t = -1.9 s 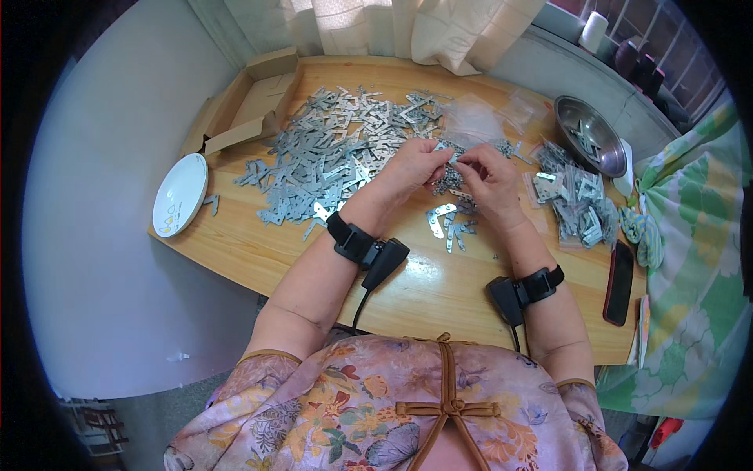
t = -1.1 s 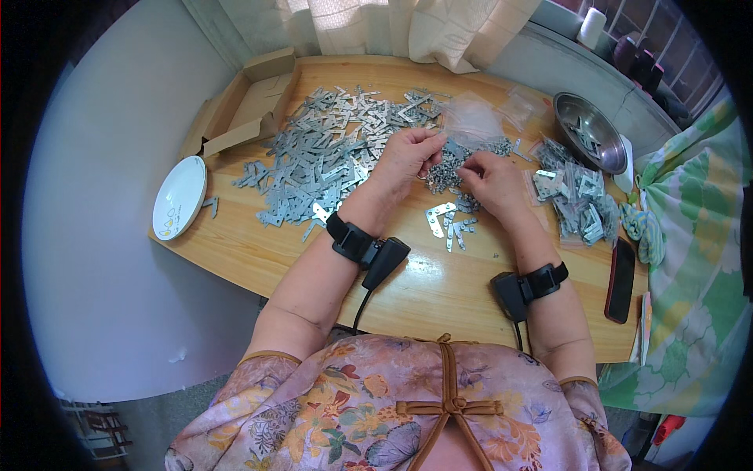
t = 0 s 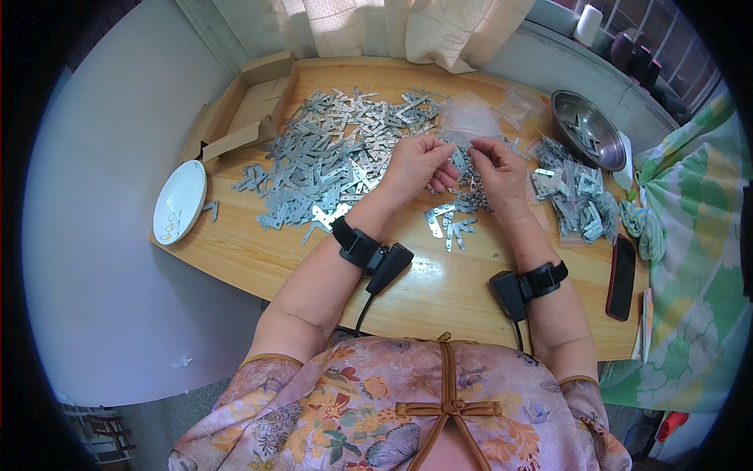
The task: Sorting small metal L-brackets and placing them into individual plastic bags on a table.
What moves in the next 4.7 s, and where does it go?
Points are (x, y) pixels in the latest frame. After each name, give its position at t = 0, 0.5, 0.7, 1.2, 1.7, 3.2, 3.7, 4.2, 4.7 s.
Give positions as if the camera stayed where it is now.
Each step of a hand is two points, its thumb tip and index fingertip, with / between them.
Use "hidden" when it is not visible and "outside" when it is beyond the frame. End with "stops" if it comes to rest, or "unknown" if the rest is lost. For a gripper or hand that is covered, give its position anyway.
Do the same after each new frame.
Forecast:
right hand: (473, 152)/(474, 147) (475, 153)/(474, 149) (473, 153)/(473, 148) (462, 163)/(469, 160) (462, 162)/(469, 161) (467, 158)/(473, 158) (470, 158)/(471, 152) (471, 157)/(470, 145) (468, 157)/(468, 145)

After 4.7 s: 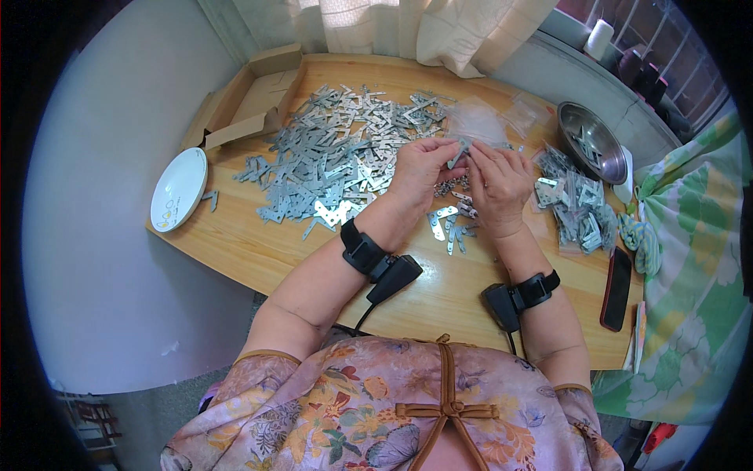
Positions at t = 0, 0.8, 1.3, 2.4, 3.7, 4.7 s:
small metal L-bracket: (460, 151) (467, 146) (466, 145) (470, 147) (475, 151) (477, 154)
left hand: (454, 143)/(459, 142) (461, 145)/(466, 144) (462, 146)/(467, 145) (465, 147)/(472, 145) (471, 160)/(468, 160) (467, 149)/(465, 147)
right hand: (474, 161)/(476, 150) (478, 160)/(482, 156) (474, 159)/(475, 154) (475, 157)/(477, 153) (484, 153)/(487, 135) (461, 170)/(471, 127)

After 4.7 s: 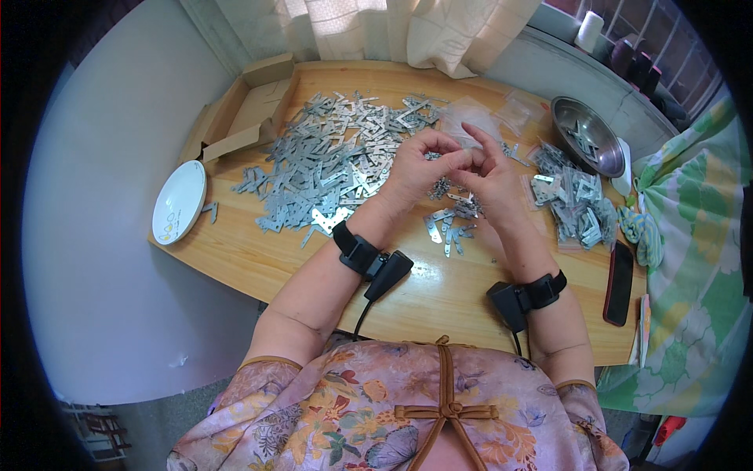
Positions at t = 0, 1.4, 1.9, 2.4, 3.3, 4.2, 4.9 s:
small metal L-bracket: (469, 154) (464, 158) (463, 155) (463, 151) (461, 149) (449, 141) (453, 143)
left hand: (459, 151)/(457, 148) (462, 158)/(467, 155) (463, 162)/(471, 162) (459, 158)/(468, 161) (457, 155)/(468, 157) (439, 144)/(448, 141) (439, 145)/(444, 151)
right hand: (454, 172)/(463, 128) (477, 152)/(489, 125) (471, 156)/(476, 148) (471, 156)/(474, 151) (473, 157)/(478, 150) (479, 157)/(480, 155) (461, 184)/(460, 178)

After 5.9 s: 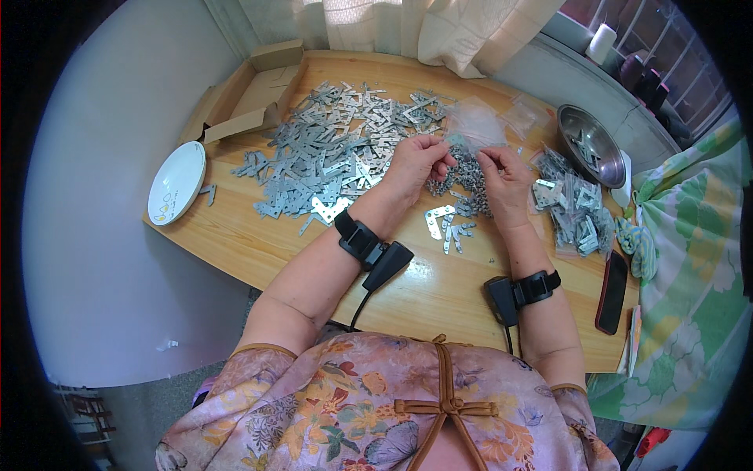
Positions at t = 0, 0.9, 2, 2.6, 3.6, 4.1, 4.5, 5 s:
small metal L-bracket: (458, 144) (461, 157) (464, 154) (467, 154) (474, 156) (479, 152) (473, 150) (474, 148)
left hand: (446, 144)/(451, 148) (456, 153)/(458, 160) (463, 154)/(463, 164) (464, 152)/(464, 163) (468, 160)/(477, 165) (476, 164)/(470, 169) (465, 156)/(461, 159) (462, 147)/(459, 149)
right hand: (480, 159)/(485, 154) (473, 169)/(476, 162) (469, 163)/(472, 160) (473, 159)/(475, 151) (482, 157)/(481, 144) (481, 155)/(489, 130) (459, 172)/(469, 137) (467, 162)/(480, 132)

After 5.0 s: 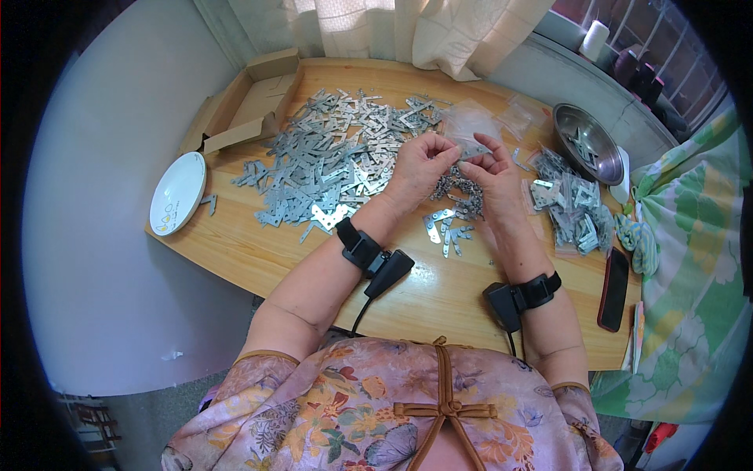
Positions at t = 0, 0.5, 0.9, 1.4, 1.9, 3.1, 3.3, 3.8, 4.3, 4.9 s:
right hand: (463, 166)/(475, 135) (457, 177)/(463, 143) (462, 172)/(469, 140) (460, 171)/(468, 143) (468, 165)/(471, 158) (470, 164)/(473, 158) stops

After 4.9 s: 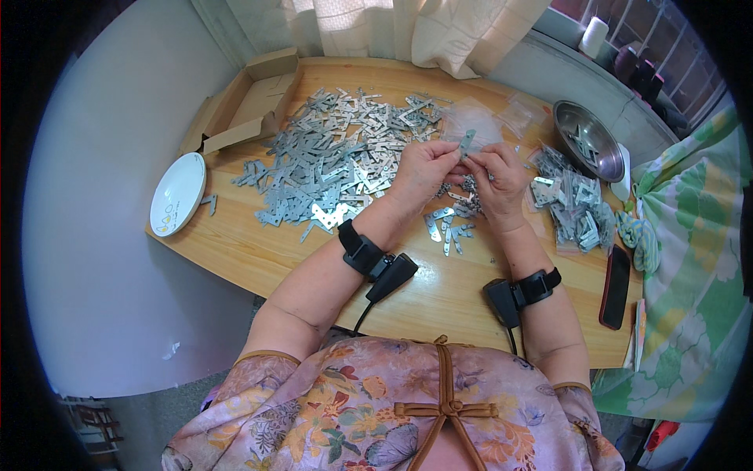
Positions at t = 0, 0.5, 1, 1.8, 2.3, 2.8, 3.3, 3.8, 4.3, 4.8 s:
left hand: (459, 150)/(469, 149) (460, 151)/(469, 150) (459, 151)/(468, 149) (457, 152)/(464, 149) (459, 153)/(467, 150) (457, 152)/(464, 148) (454, 146)/(460, 137) (461, 154)/(467, 159) (460, 161)/(460, 164) (460, 160)/(462, 166)

